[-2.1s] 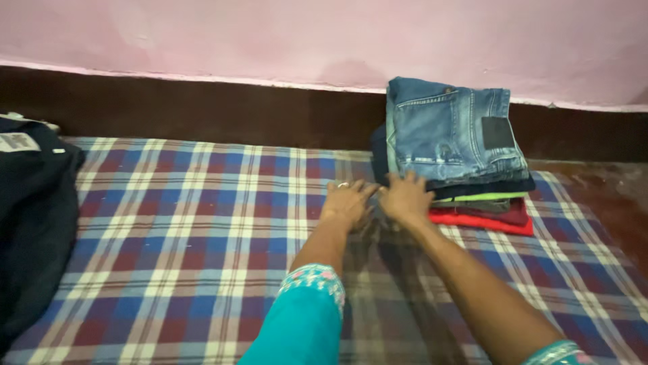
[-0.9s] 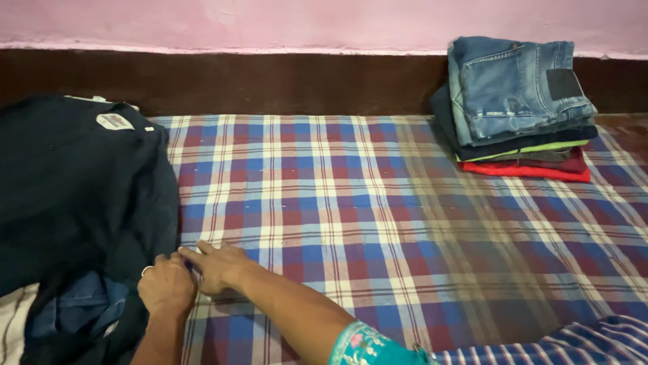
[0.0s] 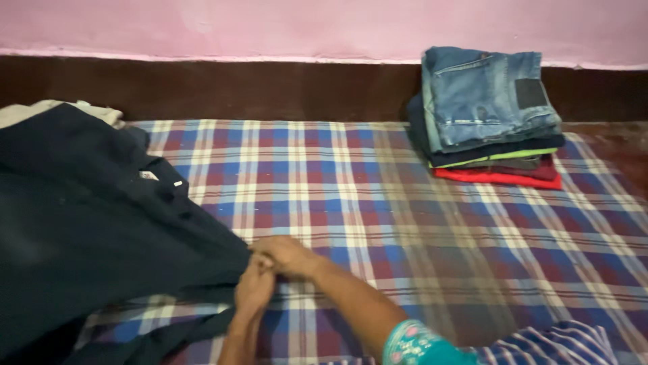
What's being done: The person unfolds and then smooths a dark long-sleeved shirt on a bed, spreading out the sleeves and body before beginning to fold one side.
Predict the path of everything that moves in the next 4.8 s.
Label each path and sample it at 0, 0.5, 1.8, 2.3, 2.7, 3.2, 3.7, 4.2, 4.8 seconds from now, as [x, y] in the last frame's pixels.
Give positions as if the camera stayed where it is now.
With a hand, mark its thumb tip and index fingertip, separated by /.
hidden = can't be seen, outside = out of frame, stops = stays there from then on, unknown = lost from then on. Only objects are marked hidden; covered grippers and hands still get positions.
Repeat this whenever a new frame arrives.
dark long-sleeved shirt: [86, 233] [223, 266] [237, 259] [225, 268] [228, 265] [236, 280] [224, 271] [208, 273] [245, 285]
left hand: [269, 265]/[265, 261] [341, 258]/[326, 238] [307, 260]/[292, 243] [305, 265]/[290, 248] [301, 274]/[299, 258] [292, 277]/[289, 286] [308, 240]/[305, 250] [261, 239]/[255, 212] [249, 219]/[253, 203]
right hand: [264, 269]/[252, 248] [403, 209]/[416, 199] [321, 253]/[343, 212] [338, 254]/[346, 215] [371, 237]/[372, 211] [375, 221]/[379, 219] [347, 222]/[352, 220] [319, 304]/[323, 297] [333, 268]/[338, 266]

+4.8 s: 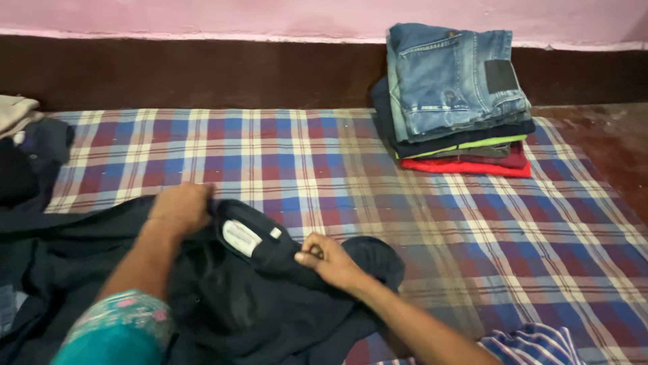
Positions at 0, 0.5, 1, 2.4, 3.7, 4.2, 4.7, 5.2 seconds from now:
dark long-sleeved shirt: [192, 289] [185, 298] [527, 177] [416, 225] [386, 231] [338, 237] [342, 228] [335, 229]
left hand: [203, 214]/[208, 196] [189, 249]/[180, 232] [557, 96]/[558, 68] [305, 223]/[303, 214] [235, 171]/[245, 161] [177, 199]/[184, 192] [232, 300]/[215, 272] [221, 296]/[212, 289]
right hand: [295, 263]/[302, 261] [260, 324]/[259, 312] [524, 147]/[535, 149] [385, 268]/[386, 261] [261, 285]/[262, 273] [203, 287]/[195, 284] [274, 290]/[284, 260] [290, 287]/[280, 276]

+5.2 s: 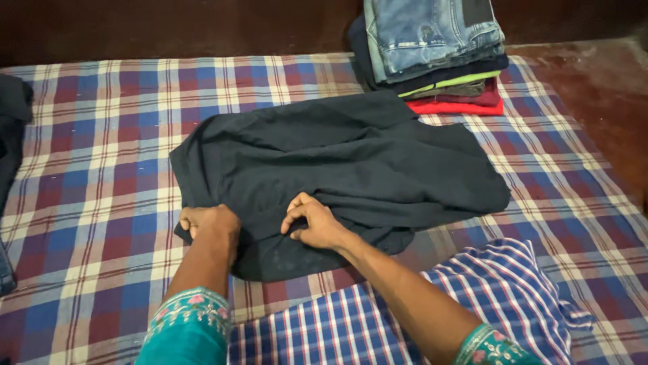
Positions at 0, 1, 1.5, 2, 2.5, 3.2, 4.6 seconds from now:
dark long-sleeved shirt: [334, 182] [336, 182] [338, 187] [340, 195] [341, 190] [340, 194] [334, 220]
left hand: [223, 258]/[213, 252] [247, 240]/[260, 209] [234, 236]/[253, 203] [226, 285]/[252, 215] [254, 279]/[258, 224] [222, 252]/[237, 233] [199, 258]/[199, 221]
right hand: [293, 242]/[283, 232] [327, 239]/[333, 234] [389, 284]/[387, 248] [380, 342]/[332, 309] [374, 318]/[333, 241] [431, 297]/[404, 275] [295, 189]/[300, 196]

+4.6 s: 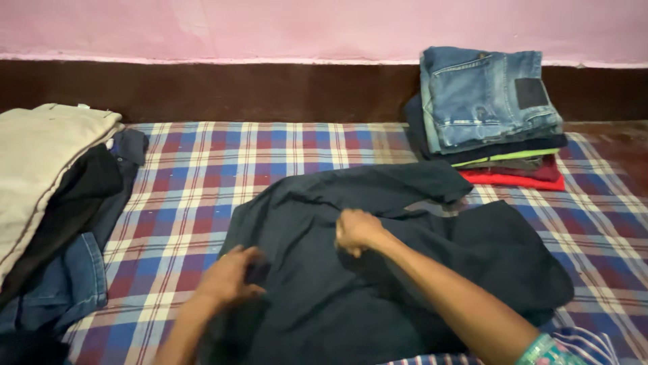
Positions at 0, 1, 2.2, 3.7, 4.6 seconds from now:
dark long-sleeved shirt: [380, 274] [367, 270] [371, 274] [374, 247] [363, 250]
left hand: [253, 293]/[257, 258] [263, 272]/[271, 227] [261, 267]/[268, 238] [267, 272]/[273, 229] [214, 280]/[203, 283]
right hand: [345, 239]/[349, 246] [352, 200]/[336, 194] [396, 233]/[385, 228] [260, 212]/[246, 182] [252, 191]/[255, 185]

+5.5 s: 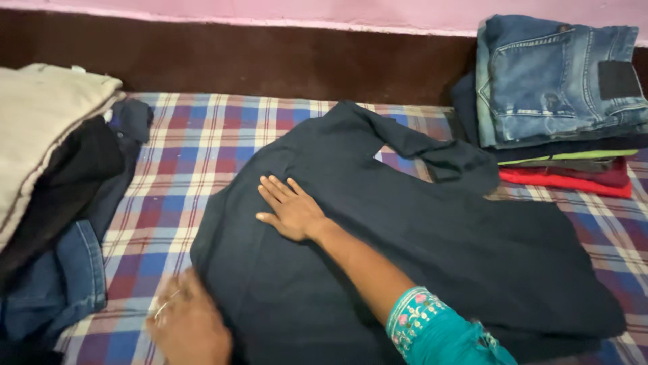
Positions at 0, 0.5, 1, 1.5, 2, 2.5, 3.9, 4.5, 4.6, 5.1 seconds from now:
dark long-sleeved shirt: [385, 243] [377, 245] [374, 245] [371, 256] [380, 258] [391, 279] [382, 282] [391, 304] [387, 299] [390, 283]
left hand: [222, 316]/[191, 274] [269, 287]/[234, 253] [284, 338]/[235, 249] [284, 344]/[234, 250] [284, 325]/[243, 280] outside [228, 356]/[224, 364] outside/[212, 337] [261, 346]/[258, 303] [281, 332]/[236, 309]
right hand: [257, 216]/[259, 184] [288, 208]/[290, 176] [310, 227]/[316, 193] [338, 259]/[346, 219] [383, 278]/[386, 248] outside outside outside [319, 353]/[306, 330] [362, 294]/[374, 251]

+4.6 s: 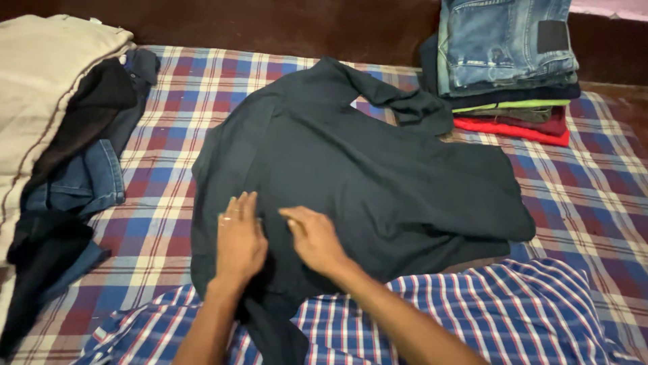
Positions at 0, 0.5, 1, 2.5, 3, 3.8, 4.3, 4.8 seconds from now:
dark long-sleeved shirt: [344, 193] [350, 193] [342, 197] [352, 200] [350, 198] [348, 201] [340, 195] [330, 188]
left hand: [248, 224]/[246, 194] [264, 227]/[229, 209] [262, 223]/[242, 198] [253, 211]/[231, 191] [253, 206]/[231, 187] [286, 187]/[276, 170] [287, 135]/[286, 133] [265, 113]/[242, 91]
right hand: [291, 222]/[282, 210] [328, 200]/[340, 171] [315, 190]/[322, 160] [286, 210]/[286, 179] [291, 238]/[286, 204] [342, 192]/[336, 188] [379, 144]/[385, 131] [337, 133]/[342, 131]

